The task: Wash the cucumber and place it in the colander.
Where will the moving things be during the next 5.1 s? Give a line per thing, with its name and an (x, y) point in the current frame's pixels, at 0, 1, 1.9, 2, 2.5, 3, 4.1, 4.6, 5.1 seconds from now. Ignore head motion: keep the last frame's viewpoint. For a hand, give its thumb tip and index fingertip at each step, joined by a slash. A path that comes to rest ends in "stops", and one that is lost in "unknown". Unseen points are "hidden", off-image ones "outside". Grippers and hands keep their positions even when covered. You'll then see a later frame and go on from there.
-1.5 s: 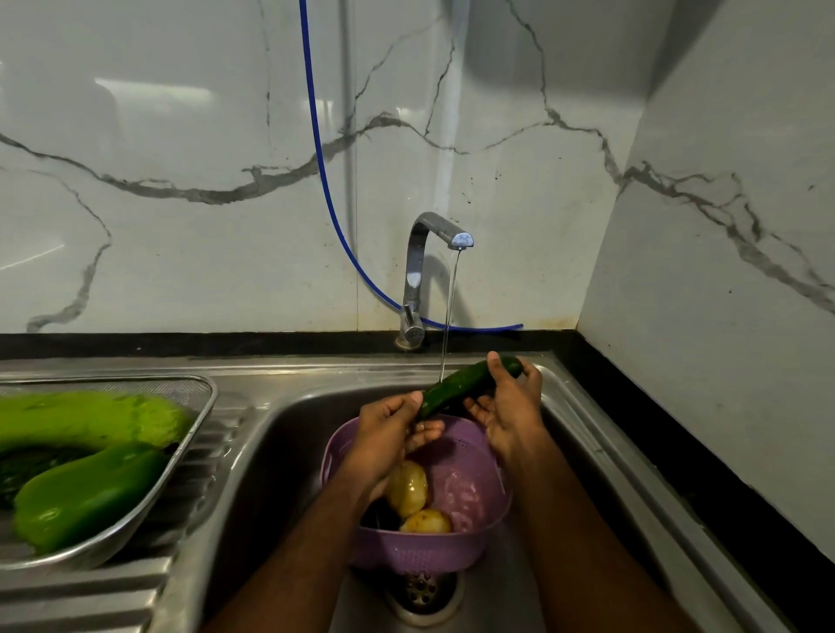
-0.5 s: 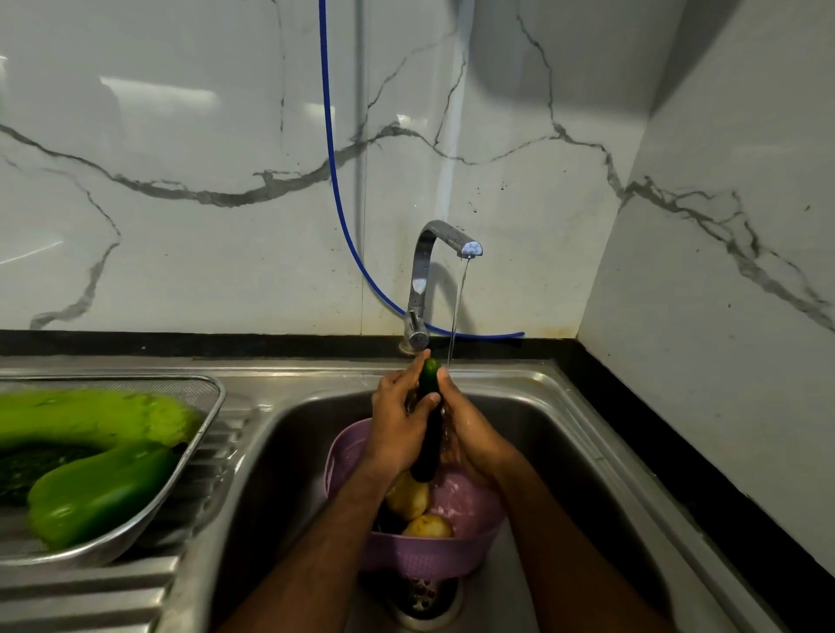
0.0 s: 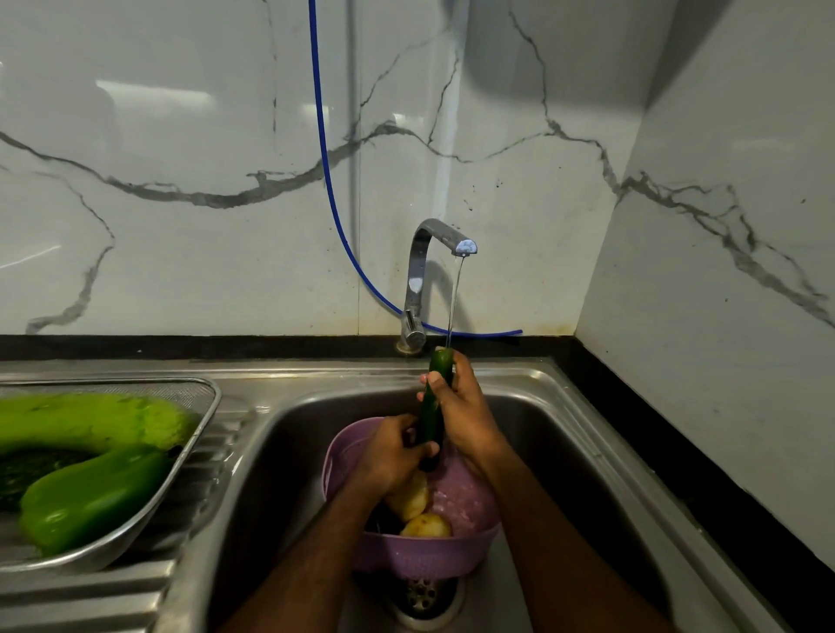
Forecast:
smooth dark green cucumber: (434, 406) (436, 403) (470, 387) (465, 386) (439, 400) (408, 415) (381, 386) (267, 348) (93, 391)
left hand: (436, 447)/(432, 422) (406, 393)/(436, 422) (432, 404)/(438, 406) (430, 396)/(444, 406) (442, 446)/(434, 416) (395, 436)/(384, 396) (313, 388)/(300, 394) (84, 394)/(53, 409) outside
right hand: (432, 371)/(433, 345) (439, 374)/(433, 380) (470, 361)/(469, 362) (467, 362)/(463, 366) (430, 367)/(436, 363) (439, 379)/(432, 404) (374, 409)/(383, 377) (211, 389)/(230, 359) outside/(13, 391)

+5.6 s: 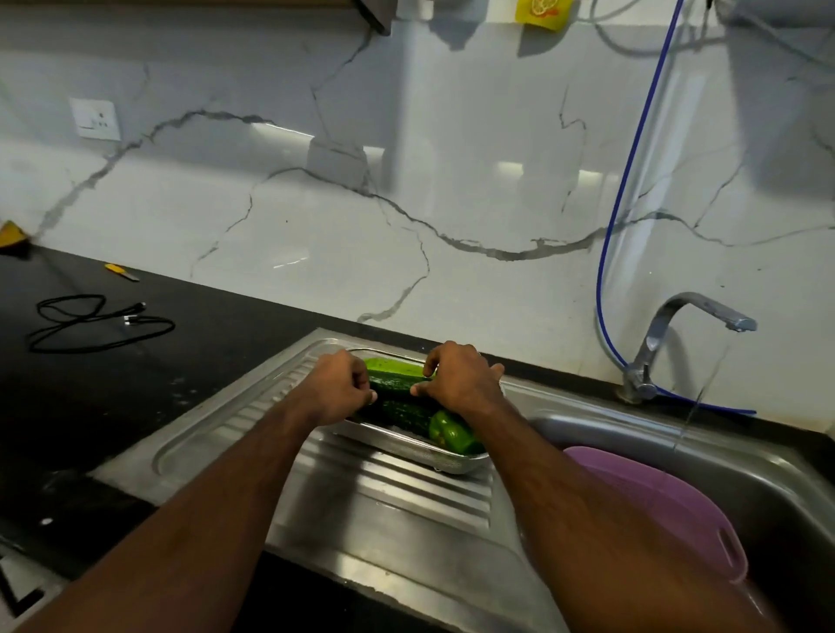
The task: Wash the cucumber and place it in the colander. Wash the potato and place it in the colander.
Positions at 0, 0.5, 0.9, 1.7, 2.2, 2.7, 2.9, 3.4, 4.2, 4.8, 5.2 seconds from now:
smooth dark green cucumber: (397, 385) (371, 391) stops
yellow potato: (617, 524) (617, 524) (617, 524) (622, 520) (650, 468) (648, 465) (654, 459) (657, 453) (659, 466) (652, 455) (656, 461)
left hand: (373, 396)/(362, 399) (478, 364)/(467, 367) (615, 442)/(616, 447) (611, 481)/(608, 477) (644, 471)/(647, 468) (646, 463)/(649, 449) (648, 463)/(632, 446) (650, 453)/(658, 457) (653, 460)/(666, 460) (658, 467)/(646, 447) (681, 480)/(656, 453)
right hand: (409, 386)/(426, 371) (509, 360)/(512, 366) (636, 454)/(636, 461) (615, 520)/(615, 510) (653, 460)/(649, 453) (647, 452)/(638, 451) (660, 440)/(648, 452) (661, 442)/(654, 434) (664, 432)/(651, 453) (674, 444)/(647, 452) (673, 444)/(651, 449)

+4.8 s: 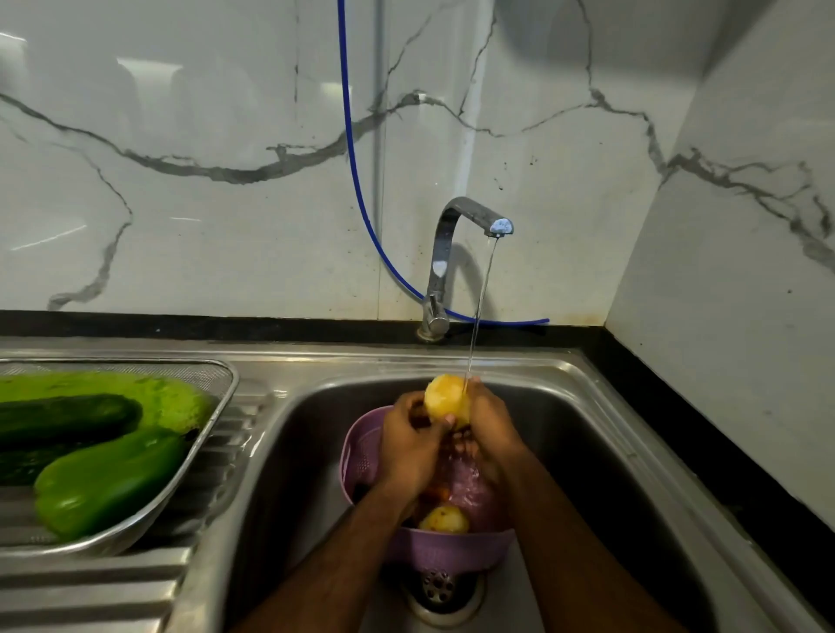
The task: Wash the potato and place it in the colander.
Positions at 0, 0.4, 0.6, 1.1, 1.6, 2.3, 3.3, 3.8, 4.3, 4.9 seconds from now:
left hand: (450, 415)/(438, 394) (472, 424)/(449, 397) (463, 410)/(439, 386) (451, 407)/(443, 393) (436, 388)/(456, 404) (460, 408)/(459, 391) (455, 402)/(446, 373) (455, 396)/(445, 395) (473, 420)/(463, 372) (464, 392)/(477, 393)
right hand: (470, 380)/(446, 395) (467, 381)/(450, 391) (454, 387)/(441, 381) (466, 377)/(450, 378) (449, 385)/(444, 364) (468, 374)/(447, 378) (457, 374)/(446, 376) (465, 377)/(451, 385) (479, 365)/(452, 384) (460, 360)/(454, 367)

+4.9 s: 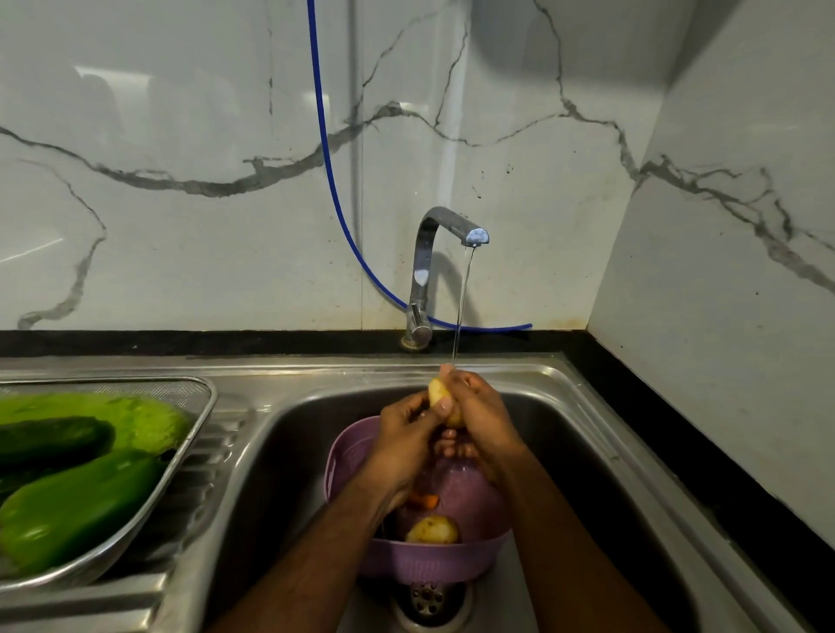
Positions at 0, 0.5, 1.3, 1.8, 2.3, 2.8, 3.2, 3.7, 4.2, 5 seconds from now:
yellow potato: (445, 401) (436, 405) (425, 393) (436, 401) (447, 406) (429, 382) (436, 385) (442, 407) (430, 399) (439, 391)
left hand: (447, 400)/(459, 401) (432, 401)/(455, 410) (406, 386)/(433, 403) (430, 396)/(434, 404) (461, 423)/(448, 417) (430, 389)/(436, 384) (438, 399)/(441, 379) (440, 418)/(439, 383) (450, 413)/(429, 393) (438, 403)/(439, 397)
right hand: (442, 368)/(437, 375) (442, 372)/(435, 378) (420, 377)/(420, 369) (455, 377)/(442, 385) (470, 373)/(453, 391) (438, 383)/(439, 365) (442, 373)/(440, 361) (449, 378)/(442, 379) (451, 378)/(441, 381) (446, 377)/(441, 366)

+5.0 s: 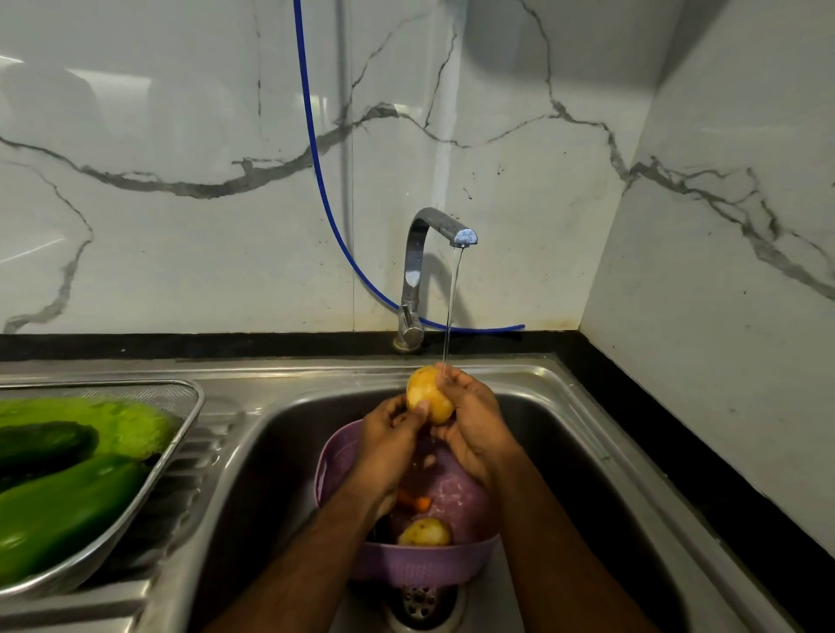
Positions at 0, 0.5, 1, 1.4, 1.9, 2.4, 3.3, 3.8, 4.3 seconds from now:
yellow potato: (431, 393) (422, 401) (418, 398) (424, 405) (418, 402) (433, 401) (430, 409) (437, 412) (439, 404)
left hand: (429, 405)/(430, 398) (429, 404)/(428, 391) (421, 403)/(421, 385) (427, 420)/(410, 370) (432, 416)/(418, 378) (436, 412)/(427, 384) (434, 418)/(434, 386) (425, 415)/(428, 382) (429, 408)/(444, 421)
right hand: (437, 378)/(432, 368) (437, 381)/(425, 379) (437, 387)/(422, 383) (445, 376)/(428, 389) (428, 379)/(427, 372) (449, 378)/(433, 386) (442, 376)/(429, 376) (452, 382)/(433, 402) (455, 395)/(429, 397)

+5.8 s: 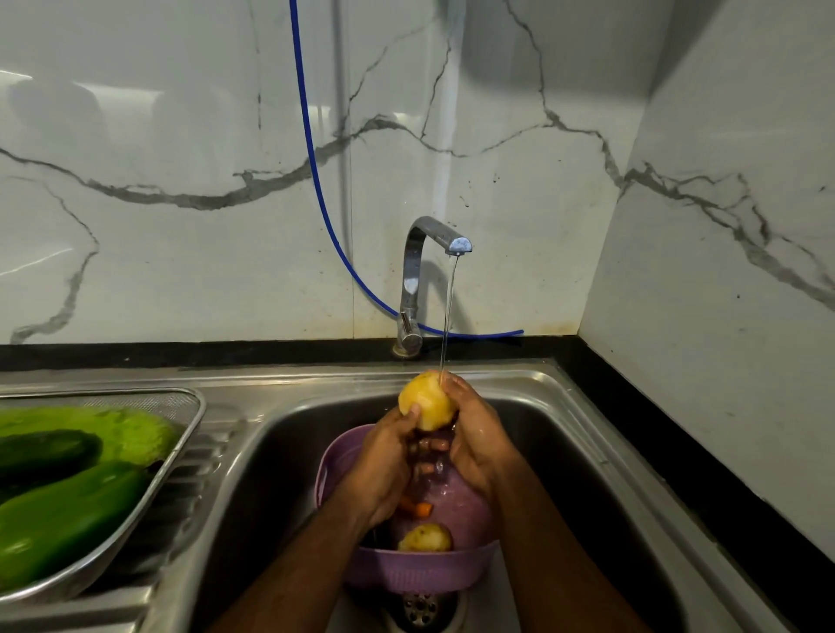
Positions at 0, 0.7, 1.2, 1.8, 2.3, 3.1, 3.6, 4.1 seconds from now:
yellow potato: (428, 399) (432, 420) (421, 406) (409, 406) (414, 418) (359, 381) (171, 395) (145, 393)
left hand: (420, 406)/(438, 413) (416, 400)/(428, 418) (397, 398)/(428, 413) (384, 404)/(430, 427) (422, 428)/(410, 409) (301, 382)/(277, 395) (66, 422)/(27, 448) (42, 423)/(14, 443)
right hand: (442, 379)/(434, 379) (428, 367)/(430, 402) (410, 411)/(417, 381) (421, 392)/(407, 387) (433, 421)/(426, 398) (322, 409)/(367, 362) (116, 441)/(189, 365) (106, 398)/(158, 381)

